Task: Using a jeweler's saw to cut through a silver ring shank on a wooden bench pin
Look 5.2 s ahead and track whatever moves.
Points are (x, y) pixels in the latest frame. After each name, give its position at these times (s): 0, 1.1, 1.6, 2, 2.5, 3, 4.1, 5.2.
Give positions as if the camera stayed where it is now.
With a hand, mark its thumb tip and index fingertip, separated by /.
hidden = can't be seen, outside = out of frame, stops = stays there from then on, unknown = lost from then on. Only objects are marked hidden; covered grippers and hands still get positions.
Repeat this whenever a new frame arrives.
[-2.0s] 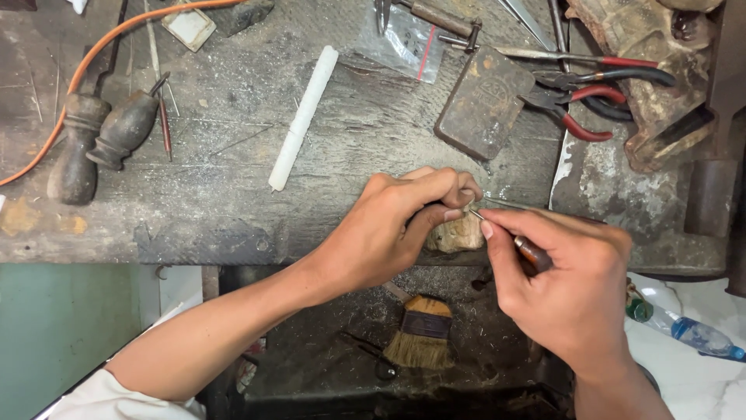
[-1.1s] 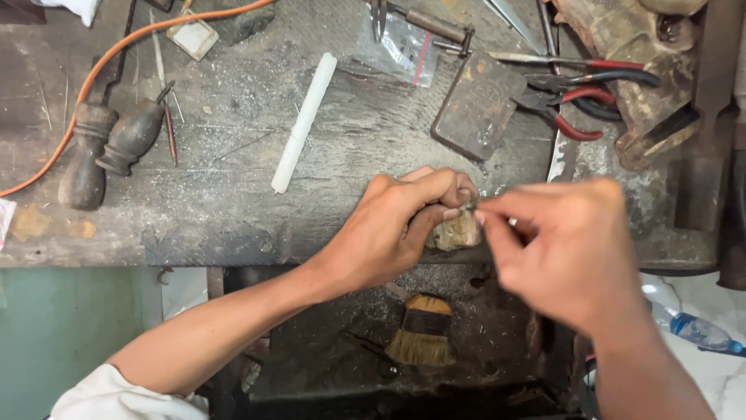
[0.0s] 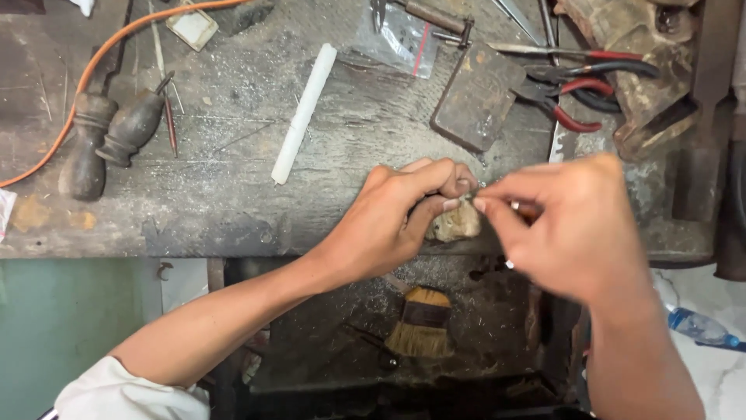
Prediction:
silver ring: (464, 197) (473, 197) (467, 181) (468, 184) (467, 184) (466, 184) (449, 193) (449, 189)
graver with brown wooden knob handle: (522, 209) (548, 219) (579, 232) (565, 237) (556, 239) hidden (526, 173) (526, 173)
black-handled pliers: (583, 78) (583, 78) (583, 78) (583, 78) (583, 78) (583, 78) (583, 78) (570, 98)
left hand: (443, 204)/(457, 205) (462, 203)/(441, 210) (459, 197)/(455, 179) (458, 200)/(456, 184) (457, 198)/(455, 186) (455, 200)/(451, 185) (462, 210)/(460, 191) (462, 209)/(463, 187)
right hand: (484, 201)/(472, 206) (486, 207)/(483, 208) (489, 220)/(487, 190) (480, 223)/(475, 194) (478, 222)/(475, 193) (479, 222)/(474, 193) (584, 117)/(591, 66) (597, 130)/(589, 58)

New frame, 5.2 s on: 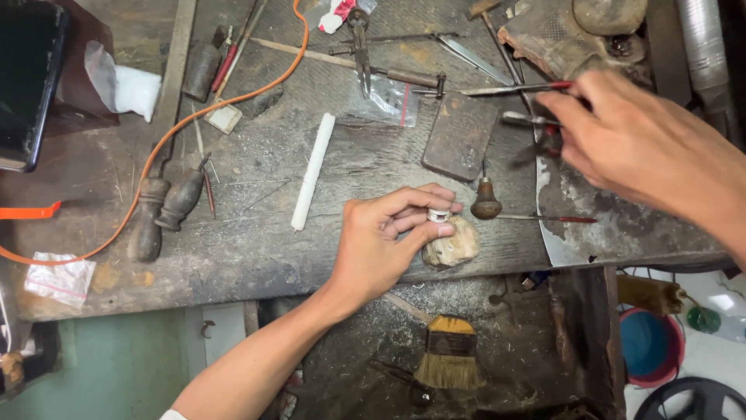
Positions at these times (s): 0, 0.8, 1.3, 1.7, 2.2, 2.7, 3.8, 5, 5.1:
silver ring: (438, 215) (443, 216) (442, 221) (441, 221) (445, 221) (445, 216) (451, 226) (457, 226) (457, 226)
black-handled pliers: (545, 123) (531, 263) (495, 259) (561, 213) (646, 97) stops
red-handled cutters: (545, 141) (545, 141) (545, 141) (545, 141) (524, 162) (584, 172) (494, 267) (505, 272) (506, 273)
left hand: (453, 231)/(450, 212) (454, 228)/(459, 203) (453, 231)/(451, 215) (454, 233)/(451, 217) (459, 233)/(456, 216) (458, 229)/(459, 209) (458, 237)/(448, 226) stops
right hand: (577, 146)/(554, 87) (551, 266)/(500, 242) (510, 263)/(476, 244) (580, 212)/(544, 182) (585, 184)/(523, 157) (603, 188)/(586, 175) (482, 260)/(484, 301) (489, 259)/(495, 306) (490, 260)/(496, 308)

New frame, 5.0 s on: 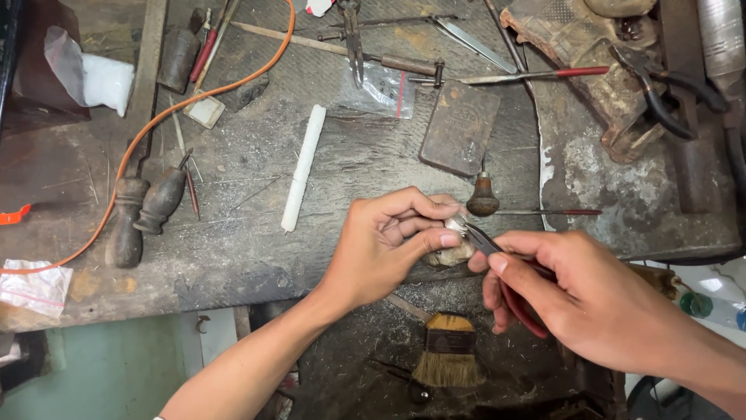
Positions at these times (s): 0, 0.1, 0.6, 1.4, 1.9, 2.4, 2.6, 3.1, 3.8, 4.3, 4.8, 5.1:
silver ring: (456, 225) (456, 226) (455, 223) (456, 224) (456, 220) (452, 212) (451, 210) (455, 218) (453, 214) (442, 202) stops
graver with brown wooden knob handle: (483, 191) (483, 191) (483, 191) (483, 191) (483, 191) (483, 191) (483, 191) (483, 191) (483, 191) (483, 191) (514, 164) (514, 135)
red-handled cutters: (507, 274) (508, 275) (509, 275) (510, 275) (511, 272) (558, 259) (647, 171) (628, 145) stops
left hand: (456, 240)/(451, 223) (455, 241)/(450, 225) (454, 238)/(447, 227) (454, 239)/(446, 228) (453, 235)/(448, 217) (447, 221)/(453, 204) (448, 221)/(453, 204) (455, 238)/(453, 223) (454, 234)/(452, 220) (448, 221)/(424, 195) (448, 218)/(428, 169) (447, 217)/(429, 177)
right hand: (490, 260)/(497, 310) (491, 260)/(497, 311) (492, 263)/(496, 312) (494, 264)/(500, 312) (500, 264)/(497, 313) (563, 249)/(516, 231) (644, 168)/(611, 174) (613, 123)/(623, 87) (598, 140)/(617, 112) (489, 223)/(505, 195) (512, 189)/(526, 162) (533, 150)/(548, 123)

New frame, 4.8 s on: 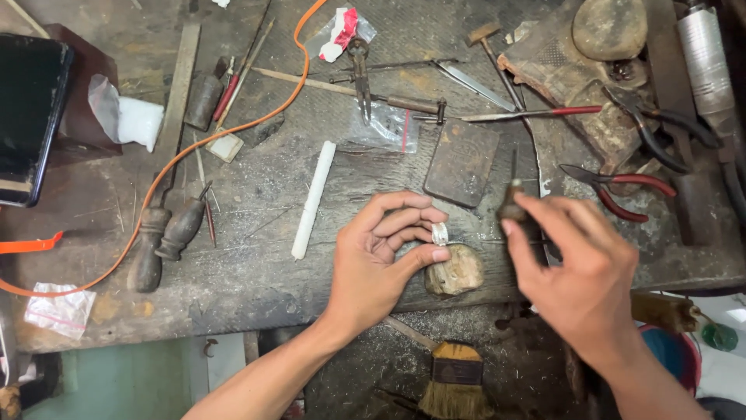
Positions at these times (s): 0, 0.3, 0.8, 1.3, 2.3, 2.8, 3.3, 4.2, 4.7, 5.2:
silver ring: (439, 234) (441, 234) (460, 249) (462, 244) (459, 246) (454, 246) (451, 245) (447, 240) stops
graver with brown wooden knob handle: (513, 198) (511, 170) stops
jeweler's saw: (594, 344) (594, 344) (594, 344) (594, 344) (594, 344) (608, 346) (598, 319) (461, 269) stops
left hand: (448, 251)/(428, 205) (447, 251)/(430, 212) (455, 261)/(469, 239) (458, 258)/(467, 241) (448, 249)/(465, 235) (454, 258)/(456, 241) (448, 254)/(441, 252) (436, 247)/(433, 257) (436, 246)/(428, 255) (436, 247)/(427, 253)
right hand: (512, 222)/(524, 198) (531, 186)/(543, 162) (701, 130)/(724, 94) (725, 156)/(737, 118) (589, 338)/(601, 321) (594, 376)/(598, 349) (587, 391)/(583, 380) (466, 349)/(466, 324) stops

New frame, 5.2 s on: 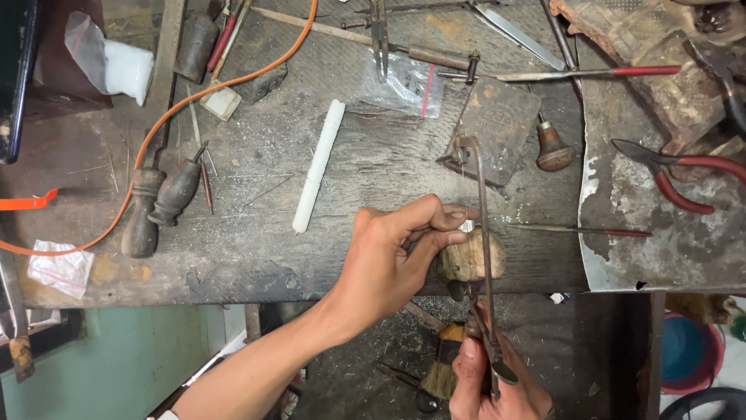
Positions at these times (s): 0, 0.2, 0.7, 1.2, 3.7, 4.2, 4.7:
jeweler's saw: (480, 259) (481, 259) (477, 256) (482, 257) (486, 269) (486, 268) (486, 275)
right hand: (475, 342)/(479, 312) (477, 341)/(478, 315) (476, 344)/(480, 307) (481, 347)/(485, 314) (487, 384)/(486, 342) (504, 391)/(494, 357) (489, 385)/(479, 360)

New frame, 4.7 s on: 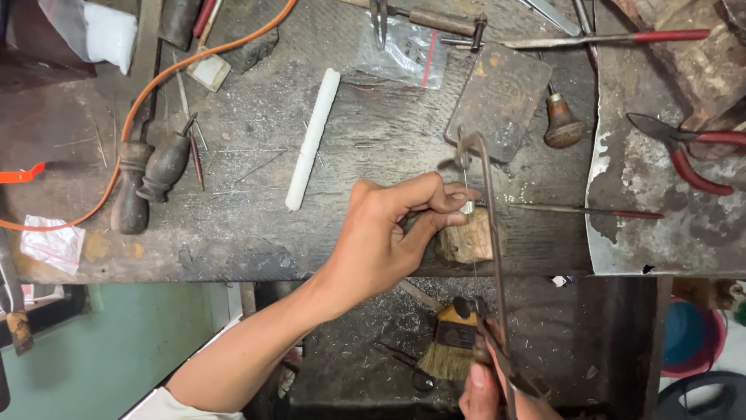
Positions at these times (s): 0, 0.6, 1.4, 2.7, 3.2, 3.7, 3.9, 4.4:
jeweler's saw: (488, 257) (574, 239) (627, 235) (604, 236) (501, 245) (495, 249) stops
left hand: (455, 211)/(434, 225) (461, 212)/(453, 212) (466, 216)/(475, 193) (471, 221)/(463, 201) (465, 219)/(479, 205) (458, 219)/(458, 223) (459, 218)/(451, 225) (451, 218)/(441, 231)
right hand: (488, 366)/(479, 341) (519, 359)/(547, 306) (532, 338)/(556, 296) (511, 359)/(549, 295) (513, 344)/(505, 343) (497, 353)/(490, 333) (499, 354)/(499, 328) (500, 367)/(511, 336)

